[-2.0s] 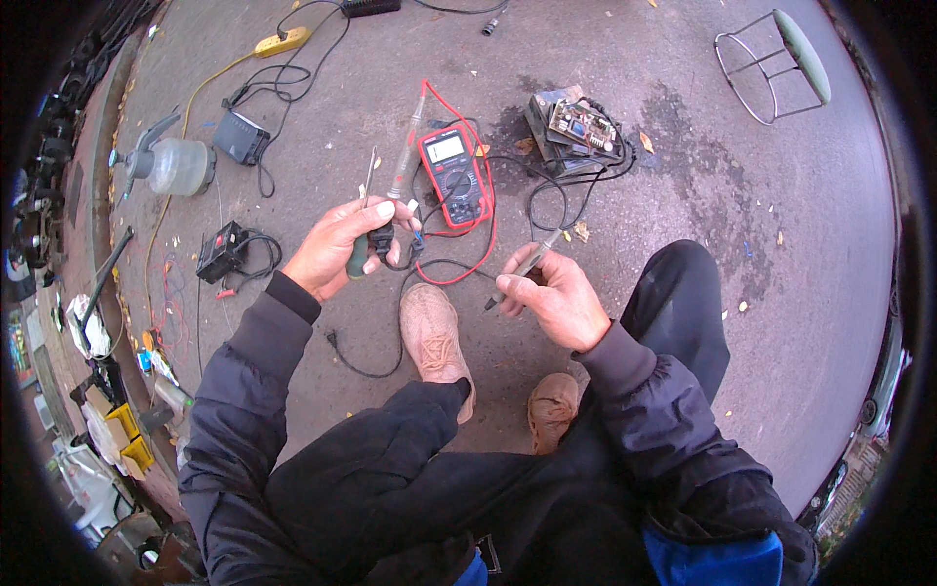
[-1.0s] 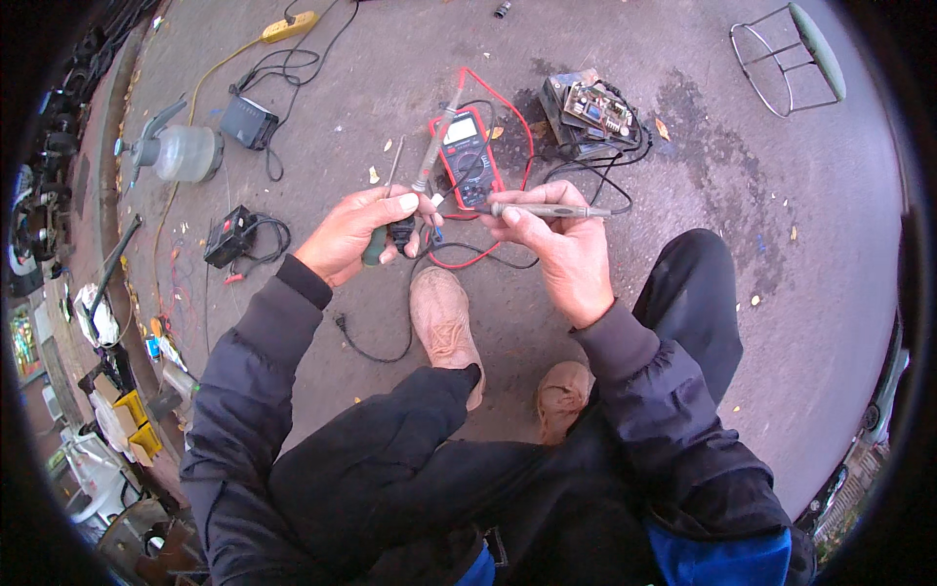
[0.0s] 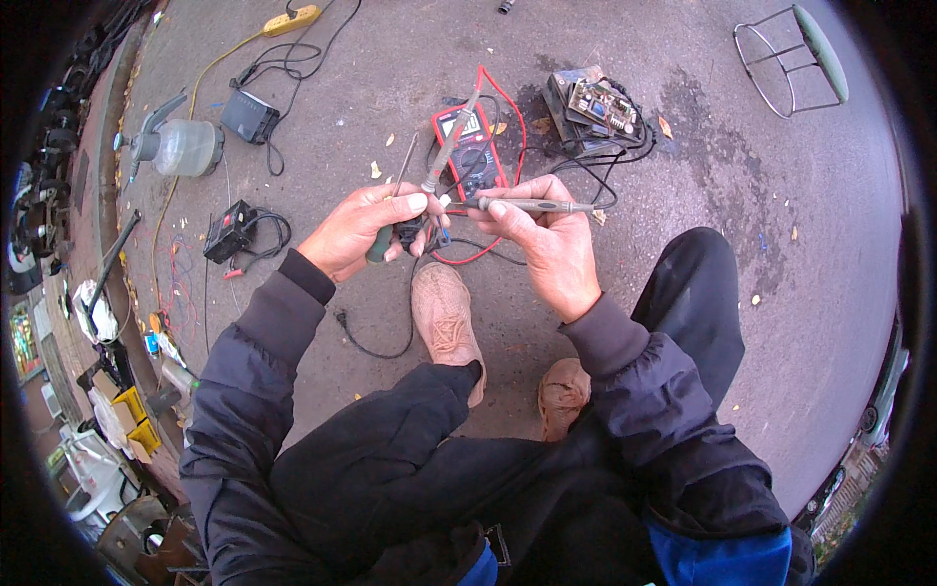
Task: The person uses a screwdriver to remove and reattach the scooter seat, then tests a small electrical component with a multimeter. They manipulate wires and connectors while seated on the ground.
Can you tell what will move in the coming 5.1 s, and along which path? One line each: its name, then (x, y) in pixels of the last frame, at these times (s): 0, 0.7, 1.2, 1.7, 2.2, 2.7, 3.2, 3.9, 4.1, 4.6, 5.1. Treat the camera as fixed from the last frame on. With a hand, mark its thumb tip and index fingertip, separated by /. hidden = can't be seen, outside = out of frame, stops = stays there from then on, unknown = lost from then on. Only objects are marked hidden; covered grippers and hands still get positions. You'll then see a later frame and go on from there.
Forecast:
green-handled screwdriver: (389, 209) (386, 210) (405, 217) (411, 222) (402, 209) (403, 209) (401, 209) (402, 210) (402, 208) (431, 225) (409, 217)
test probe with red lead: (449, 142) (443, 141) (473, 159) (477, 164) (459, 145) (458, 142) (456, 146) (454, 146) (456, 146) (507, 186) (512, 191)
black charger cable with connector: (411, 236) (409, 236) (424, 245) (436, 245) (430, 245) (428, 244) (429, 243) (428, 242) (427, 242) (457, 243) (439, 240)
left hand: (418, 197)/(439, 210) (415, 194)/(432, 207) (436, 209)/(448, 222) (443, 213)/(456, 229) (431, 195)/(446, 209) (429, 197)/(445, 211) (428, 197)/(443, 211) (428, 195)/(442, 210) (429, 196)/(444, 210) (463, 250)/(471, 225) (440, 242)/(451, 218)
right hand: (499, 203)/(509, 197) (519, 194)/(523, 190) (489, 220)/(474, 209) (485, 220)/(475, 211) (510, 210)/(498, 196) (508, 211)/(495, 199) (509, 212)/(497, 199) (508, 211)/(496, 200) (508, 210)/(496, 197) (495, 208)/(482, 195) (493, 210)/(480, 198)

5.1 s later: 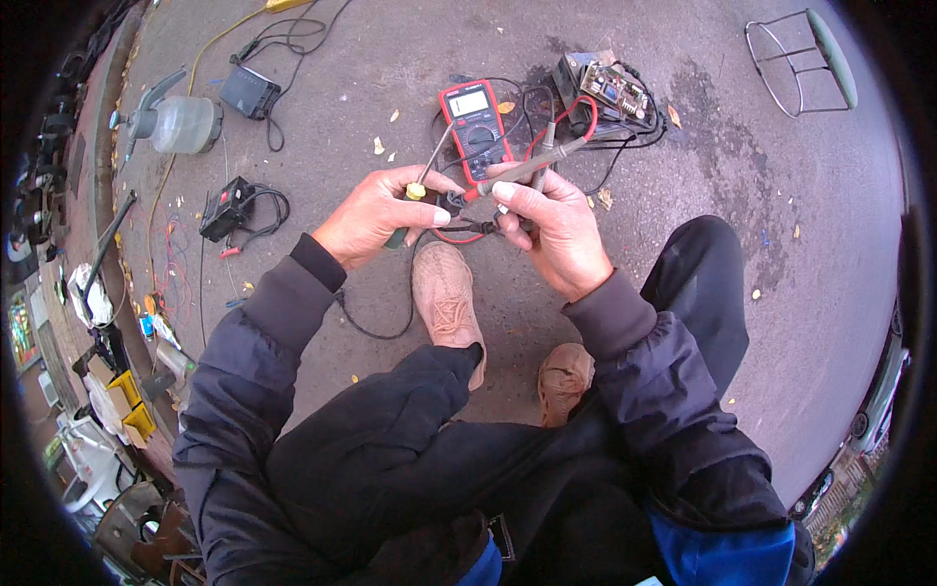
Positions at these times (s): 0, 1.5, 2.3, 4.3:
green-handled screwdriver: (416, 192) (355, 141) (288, 117) (310, 141)
test probe with red lead: (524, 168) (511, 187) (536, 183) (536, 332)
test probe with black lead: (540, 173) (524, 203) (554, 190) hidden
black charger cable with connector: (447, 217) (394, 148) (337, 137) (337, 146)
left hand: (447, 219)/(459, 194) (382, 120)/(392, 110) (293, 81)/(308, 86) (322, 110)/(333, 116)
right hand: (505, 186)/(491, 175) (494, 214)/(488, 212) (524, 190)/(522, 195) (551, 336)/(554, 331)

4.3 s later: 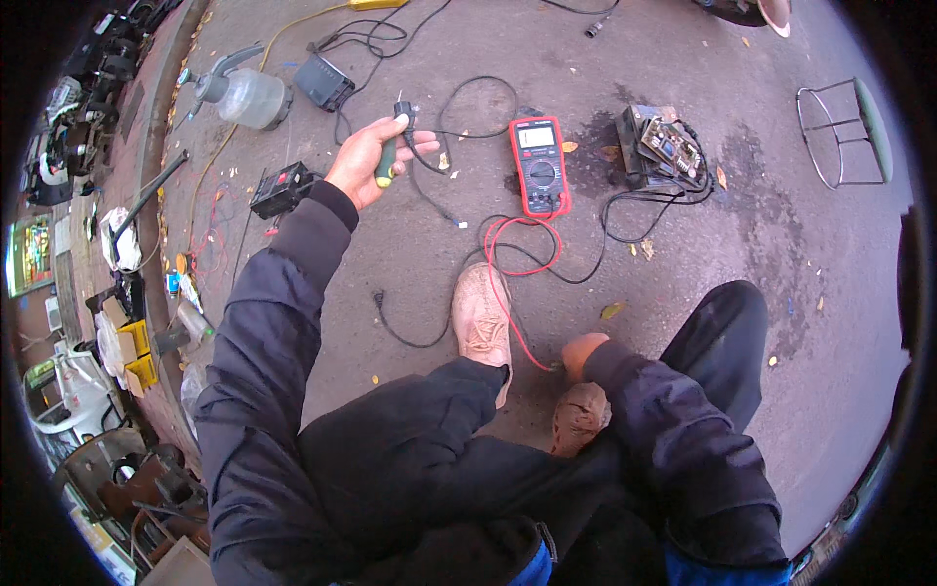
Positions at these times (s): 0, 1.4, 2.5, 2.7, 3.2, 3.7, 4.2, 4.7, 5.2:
green-handled screwdriver: (391, 144) (402, 273) (451, 298) stops
test probe with red lead: (559, 366) (569, 326) (594, 315) stops
test probe with black lead: hidden (565, 299) (591, 307) stops
black charger cable with connector: (425, 154) (431, 164) (465, 142) stops
opened charger with exposed circuit board: (671, 146) (671, 146) (671, 146) (671, 146) (671, 146) (671, 146) (670, 147) (656, 149) (644, 141)
left hand: (401, 116)/(409, 124) (412, 276)/(410, 277) (430, 241)/(427, 232) (439, 229)/(438, 220) (572, 82)/(564, 75) (589, 176)/(592, 175) (601, 183)/(604, 182) (587, 157)/(594, 161) (583, 101)/(645, 104)
right hand: (574, 372)/(577, 368) (565, 306)/(568, 294) (646, 213)/(647, 205) (722, 180)/(726, 175) (702, 167)/(704, 159) (710, 184)/(713, 171) (687, 178)/(701, 140) (672, 185)/(688, 144) (668, 206)/(700, 149)

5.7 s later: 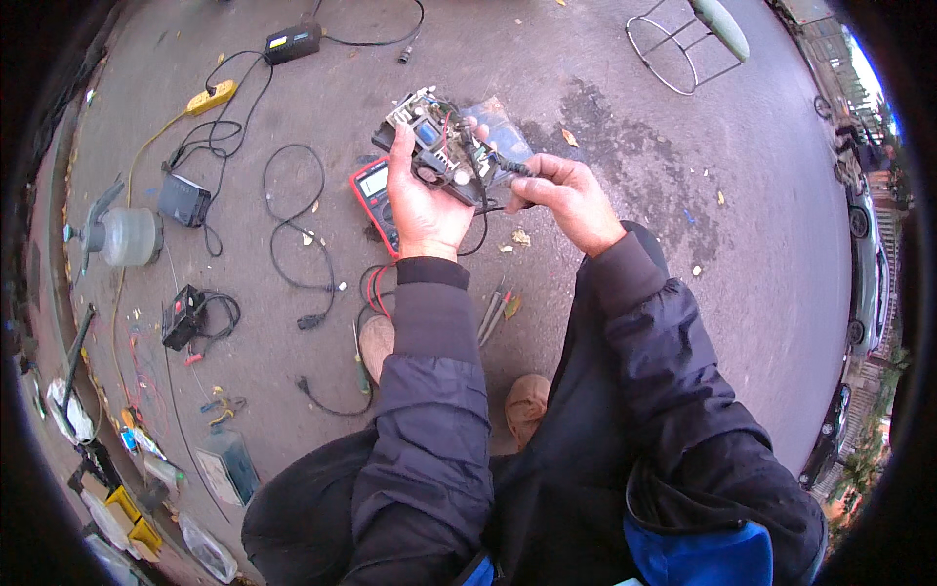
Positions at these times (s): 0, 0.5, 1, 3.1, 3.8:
opened charger with exposed circuit board: (436, 145) (445, 160) (455, 168) (419, 158) (453, 163)
left hand: (389, 128)/(441, 110) (387, 135)/(441, 120) (411, 146)/(453, 131) (402, 153)/(418, 121) (464, 155)/(464, 134)
right hand: (516, 188)/(509, 184) (523, 159)/(517, 172) (526, 153)/(519, 174) (535, 157)/(523, 145) (482, 208)/(502, 173)

